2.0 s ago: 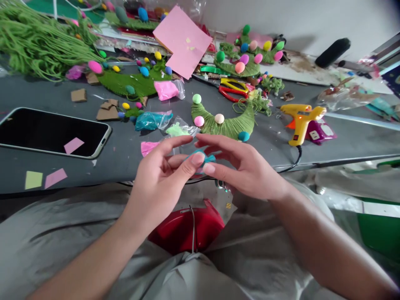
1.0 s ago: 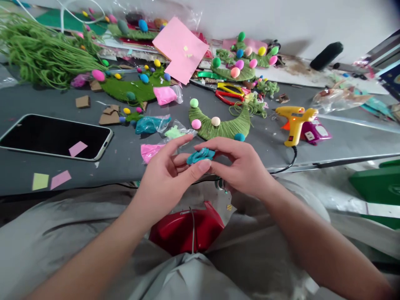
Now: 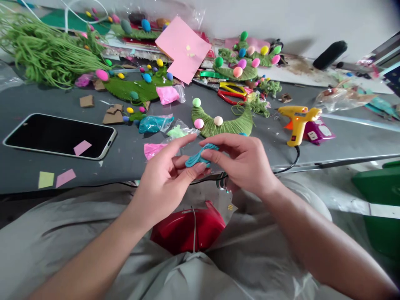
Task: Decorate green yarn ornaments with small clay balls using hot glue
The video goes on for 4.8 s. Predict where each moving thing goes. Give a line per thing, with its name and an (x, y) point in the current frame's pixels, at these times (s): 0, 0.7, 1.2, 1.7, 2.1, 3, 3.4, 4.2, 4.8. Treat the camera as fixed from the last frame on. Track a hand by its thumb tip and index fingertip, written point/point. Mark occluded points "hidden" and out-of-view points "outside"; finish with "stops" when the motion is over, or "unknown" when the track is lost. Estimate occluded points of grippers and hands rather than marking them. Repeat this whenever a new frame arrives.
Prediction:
teal clay lump: (200, 156) (203, 150) (193, 152) (193, 157) (193, 153) (208, 133) (199, 141) (190, 153) (196, 142)
left hand: (207, 161)/(197, 135) (206, 158)/(196, 134) (204, 161)/(194, 135) (210, 168)/(193, 131) (212, 166)/(190, 126) (204, 155)/(187, 126) (200, 152)/(189, 127) (209, 165)/(190, 127) (202, 153)/(190, 126)
right hand: (200, 151)/(198, 146) (204, 141)/(207, 134) (188, 158)/(189, 153) (184, 169)/(184, 157) (193, 159)/(190, 140) (220, 110)/(218, 113) (202, 130)/(207, 136) (179, 172)/(177, 157) (197, 138)/(198, 136)

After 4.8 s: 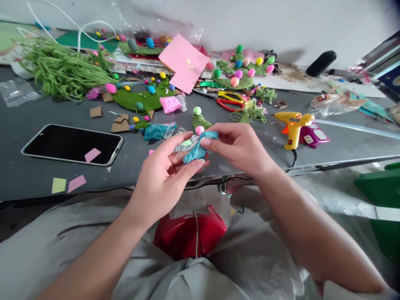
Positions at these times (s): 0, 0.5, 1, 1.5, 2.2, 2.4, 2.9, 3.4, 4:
teal clay lump: (199, 148) (207, 140) (203, 139) (197, 157) (205, 148) (203, 169) (210, 157) (204, 165) (207, 157)
left hand: (204, 158)/(193, 134) (203, 156)/(190, 133) (210, 164)/(188, 131) (210, 160)/(193, 132) (211, 174)/(194, 135) (218, 179)/(201, 139) (200, 157)/(196, 140) (210, 167)/(197, 140) unknown
right hand: (200, 145)/(200, 143) (212, 126)/(213, 128) (208, 134)/(205, 126) (199, 162)/(192, 132) (222, 150)/(219, 131) (204, 176)/(193, 149) (220, 151)/(219, 145) (203, 167)/(198, 165) (204, 168)/(201, 147)

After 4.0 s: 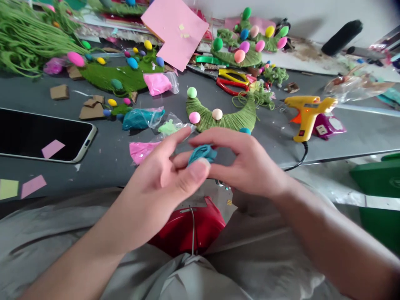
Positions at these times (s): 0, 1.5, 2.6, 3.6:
right hand: (197, 169)/(193, 140) (181, 170)/(186, 165) (227, 175)/(203, 123) (187, 192)/(182, 116)

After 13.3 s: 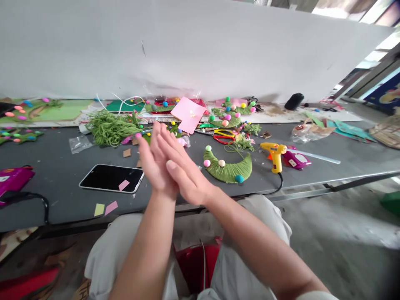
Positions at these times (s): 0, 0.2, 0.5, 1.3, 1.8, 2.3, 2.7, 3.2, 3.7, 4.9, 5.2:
teal clay lump: hidden (188, 162) (186, 165) hidden hidden (198, 144) (198, 146) (199, 148) (200, 151) (206, 155) (210, 159)
left hand: (143, 138)/(167, 122) (163, 141)/(183, 133) (170, 144)/(187, 134) (174, 138)/(177, 133) (193, 141)/(196, 145) (198, 146)/(200, 143) (201, 147)/(200, 140) (203, 146)/(204, 149) (206, 152)/(202, 140) (210, 155)/(206, 148) (218, 164)/(214, 152)
right hand: (174, 160)/(158, 129) (197, 130)/(181, 114) (187, 135)/(175, 118) (176, 159)/(187, 164) (194, 147)/(197, 158) (198, 142)/(206, 165) (197, 142)/(204, 163) (201, 142)/(209, 157) (203, 136)/(206, 161) (210, 145)/(216, 160) (211, 157)/(213, 160)

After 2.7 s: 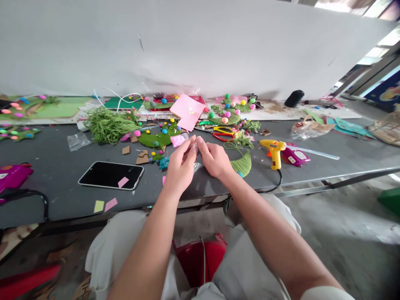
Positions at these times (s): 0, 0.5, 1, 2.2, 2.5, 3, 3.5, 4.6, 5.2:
teal clay lump: (196, 143) (196, 145) (197, 148) (204, 152) (208, 156) (214, 156) (211, 154) (211, 155) (209, 152)
left hand: (198, 144)/(198, 137) (200, 143)/(201, 146) (204, 149)/(199, 137) (208, 152)/(203, 145) (215, 161)/(212, 149) (220, 159)/(214, 151) (214, 157)/(211, 150) (215, 159)/(213, 149) (212, 157)/(209, 149)
right hand: (194, 139)/(202, 160) (198, 139)/(207, 154) (201, 132)/(203, 158) (208, 142)/(214, 156) (209, 154)/(211, 157) (218, 148)/(215, 148) (216, 150)/(214, 147) (209, 150)/(212, 155) (210, 147)/(213, 151)

